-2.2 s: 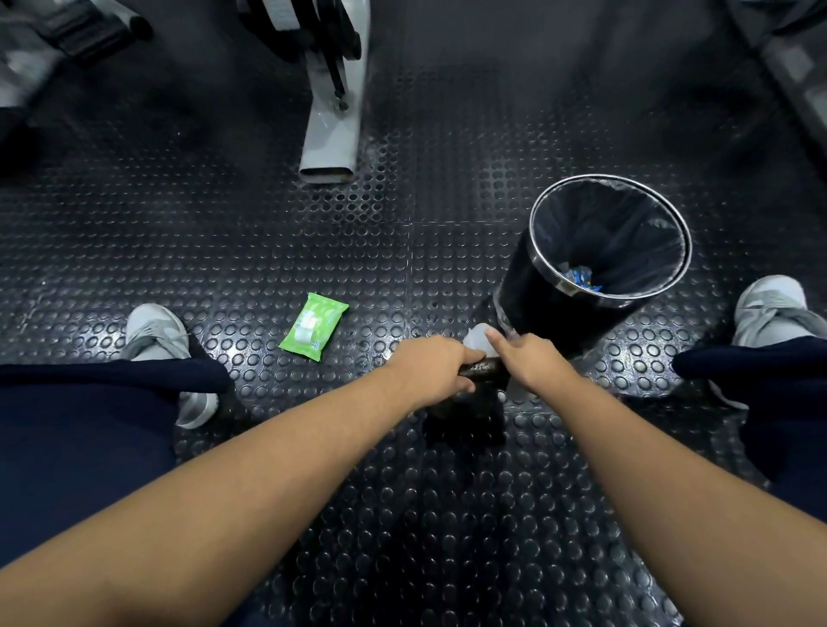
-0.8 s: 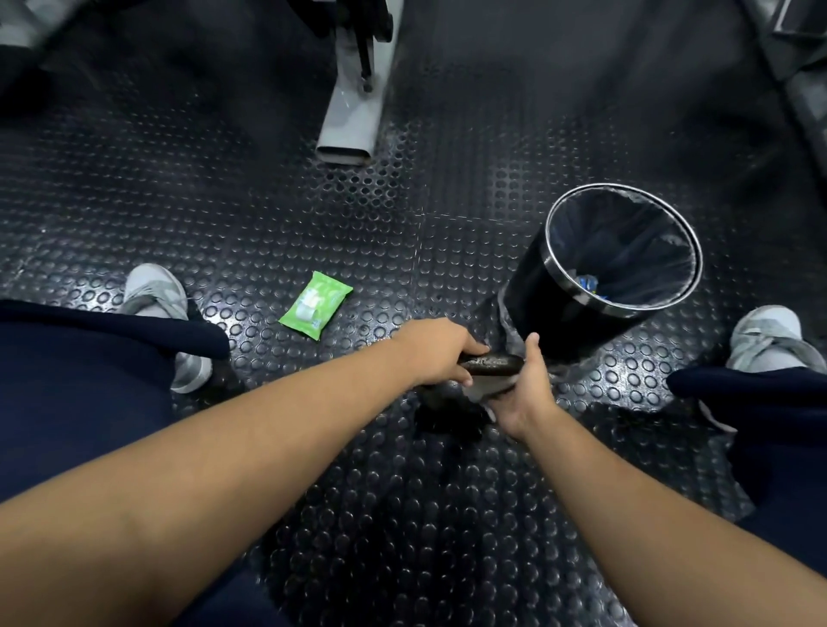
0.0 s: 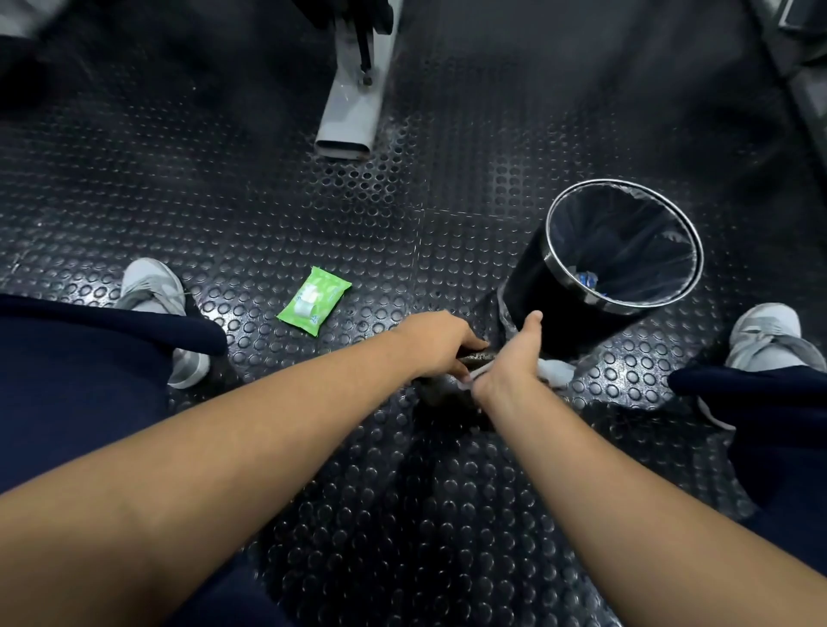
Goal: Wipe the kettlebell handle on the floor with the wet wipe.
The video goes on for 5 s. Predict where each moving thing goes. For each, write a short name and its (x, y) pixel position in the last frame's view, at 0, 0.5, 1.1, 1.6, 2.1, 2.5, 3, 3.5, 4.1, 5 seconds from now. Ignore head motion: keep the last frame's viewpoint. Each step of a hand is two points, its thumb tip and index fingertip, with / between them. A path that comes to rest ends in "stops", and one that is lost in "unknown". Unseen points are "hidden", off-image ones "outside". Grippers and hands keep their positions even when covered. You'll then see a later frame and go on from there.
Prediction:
white wet wipe: (517, 372) (516, 370) (515, 371) (500, 367) (493, 374) (492, 373) (486, 385) (491, 383) (477, 378) (471, 373)
right hand: (531, 304)/(489, 334) (531, 306)/(485, 327) (527, 304)/(489, 332) (528, 315)/(488, 329) (535, 322)/(497, 330) (510, 361)/(490, 361) (496, 392)/(495, 407) (487, 400)/(498, 423) (461, 393)/(473, 386) (498, 426)/(494, 383)

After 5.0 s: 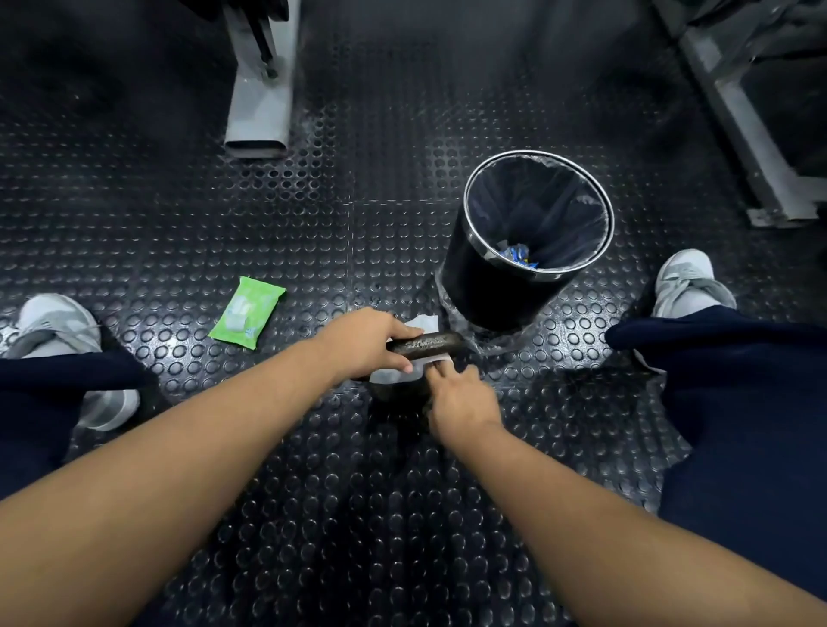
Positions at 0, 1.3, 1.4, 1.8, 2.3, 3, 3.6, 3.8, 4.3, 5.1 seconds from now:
white wet wipe: (413, 362) (397, 376) (404, 377) (400, 378) (435, 329) (433, 332) (427, 329) (444, 333) (423, 328) (426, 330)
right hand: (447, 409)/(438, 368) (448, 382)/(424, 366) (452, 382)/(435, 370) (448, 386)/(426, 363) (476, 381)/(464, 362) (474, 396)/(459, 368) (449, 401)/(433, 365) (480, 396)/(468, 366) (426, 411)/(426, 367) (437, 398)/(437, 375)

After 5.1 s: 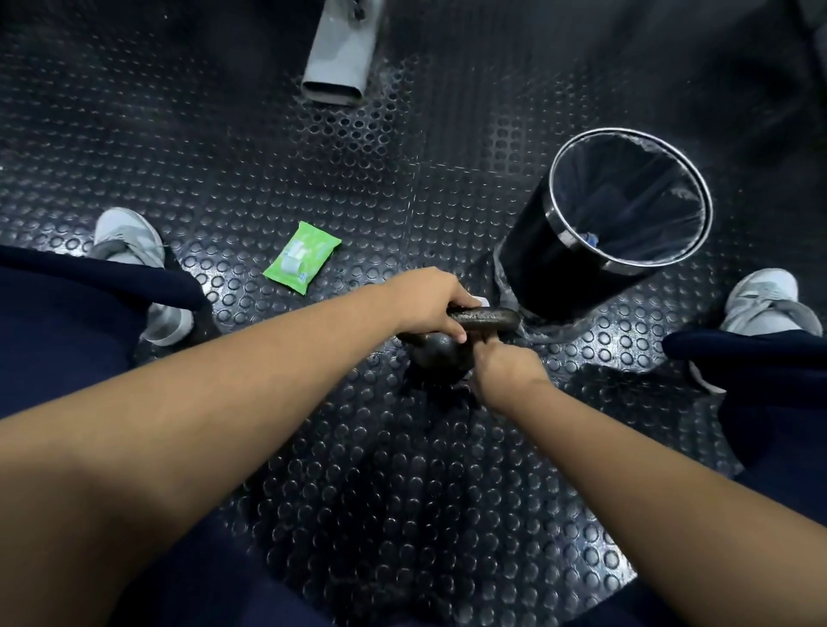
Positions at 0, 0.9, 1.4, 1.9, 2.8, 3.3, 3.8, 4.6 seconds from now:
white wet wipe: (481, 304) (467, 348) (511, 337) (571, 234) (505, 283) (533, 239) (547, 256) (546, 275)
left hand: (465, 337)/(484, 305) (462, 331)/(484, 299) (413, 337)/(412, 283) (419, 331)/(424, 309) (418, 339)/(427, 311) (528, 217)/(511, 209) (552, 212)/(534, 251) (446, 289)/(434, 264)
right hand: (481, 373)/(484, 350) (508, 375)/(491, 367) (521, 320)/(548, 316) (578, 170)/(582, 199) (479, 263)/(504, 296) (575, 160)/(533, 204) (578, 179)/(541, 215) (558, 247)/(563, 255)

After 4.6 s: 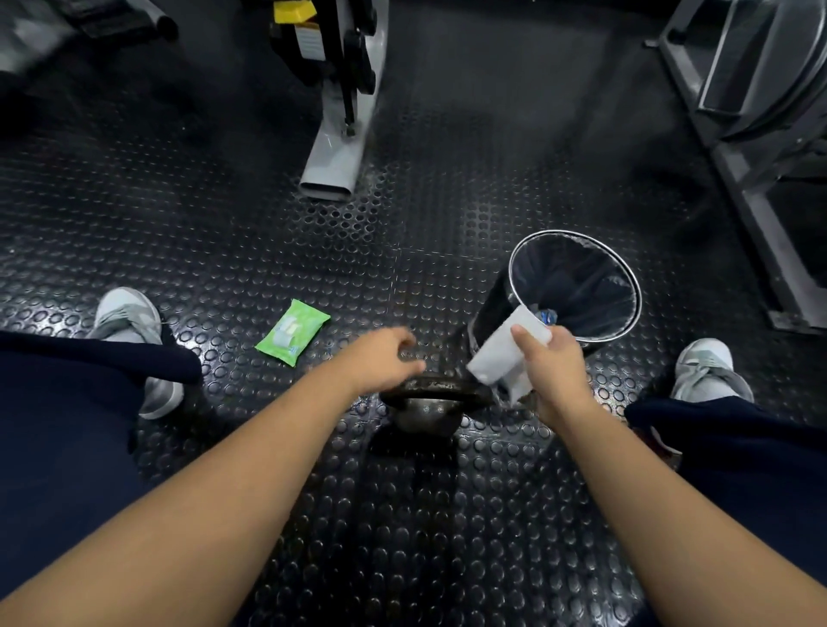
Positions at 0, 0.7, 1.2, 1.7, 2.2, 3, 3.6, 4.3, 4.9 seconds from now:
white wet wipe: (509, 352) (440, 381) (478, 388) (457, 393) (438, 388) (455, 394) (446, 391) (463, 388) (451, 385)
left hand: (426, 364)/(415, 342) (403, 390)/(408, 375) (408, 389)/(412, 356) (408, 388)/(412, 355) (400, 390)/(412, 367) (408, 389)/(413, 359) stops
right hand: (517, 329)/(522, 335) (376, 427)/(426, 366) (423, 422)/(479, 368) (408, 451)/(446, 384) (386, 455)/(421, 384) (413, 450)/(445, 383) (407, 449)/(434, 384) (423, 439)/(455, 376) (415, 429)/(435, 370)

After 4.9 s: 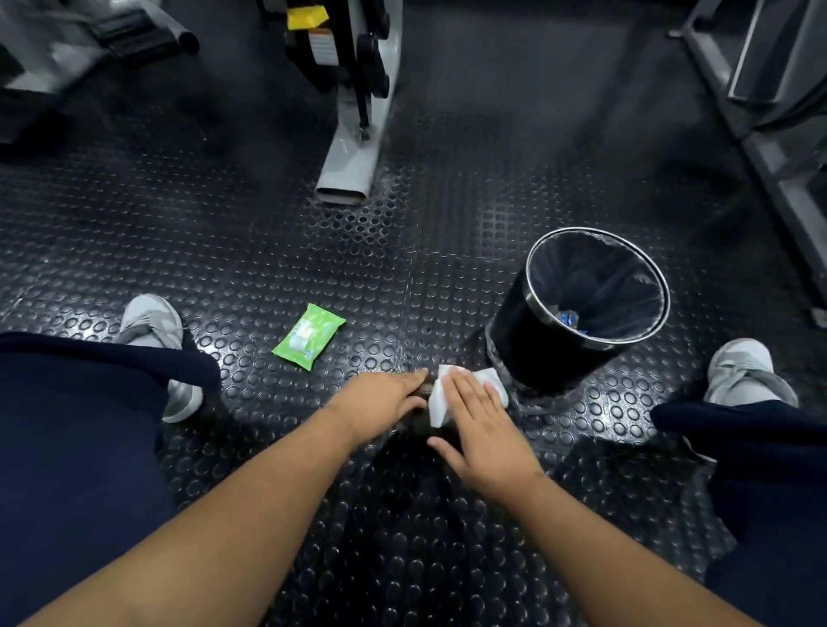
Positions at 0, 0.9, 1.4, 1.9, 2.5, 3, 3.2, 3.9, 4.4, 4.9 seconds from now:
white wet wipe: (467, 389) (481, 388) (462, 389) (451, 390) (447, 392) (445, 390) (472, 391) (479, 392) (477, 392) (424, 375)
left hand: (423, 391)/(430, 359) (425, 394)/(430, 363) (420, 394)/(429, 369) (416, 391)/(428, 382) (419, 392)/(420, 391) (420, 389)/(426, 386) (426, 395)/(429, 368) (425, 397)/(425, 372) (424, 401)/(418, 388) (415, 397)/(409, 394)
right hand: (430, 435)/(450, 374) (433, 410)/(465, 358) (419, 433)/(445, 369) (401, 437)/(435, 370) (403, 443)/(434, 378) (400, 444)/(431, 377) (439, 445)/(468, 378) (442, 430)/(477, 370) (440, 426)/(472, 381) (408, 375)/(433, 390)

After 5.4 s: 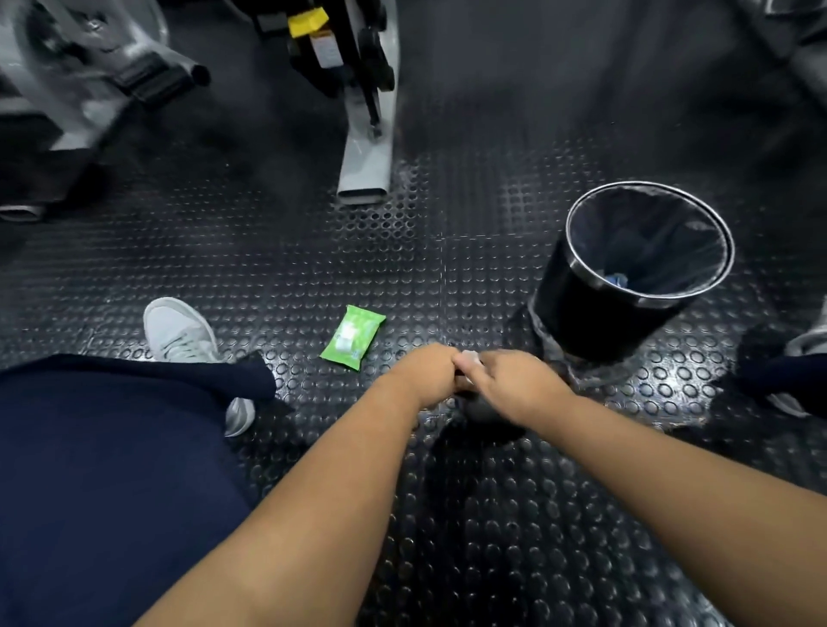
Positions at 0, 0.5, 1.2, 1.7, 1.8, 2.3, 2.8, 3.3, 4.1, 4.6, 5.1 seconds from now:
white wet wipe: (470, 361) (476, 361) (504, 352) (499, 354) (508, 350) (510, 348) (493, 358) (499, 346) (473, 369) stops
left hand: (458, 379)/(456, 388) (456, 378)/(450, 388) (480, 383)/(474, 374) (481, 384)/(473, 379) (481, 384)/(474, 377) (482, 383)/(477, 371) (482, 384)/(479, 375) (481, 386)/(476, 371) (478, 386)/(464, 384) (475, 383)/(456, 385) (469, 382)/(452, 386)
right hand: (456, 357)/(481, 384) (456, 361)/(483, 383) (496, 359)/(515, 376) (494, 359)/(516, 378) (502, 357)/(528, 377) (505, 354)/(526, 370) (492, 359)/(511, 379) (491, 349)/(515, 375) (464, 343)/(479, 371) (463, 344)/(474, 368) (467, 345)/(472, 370)

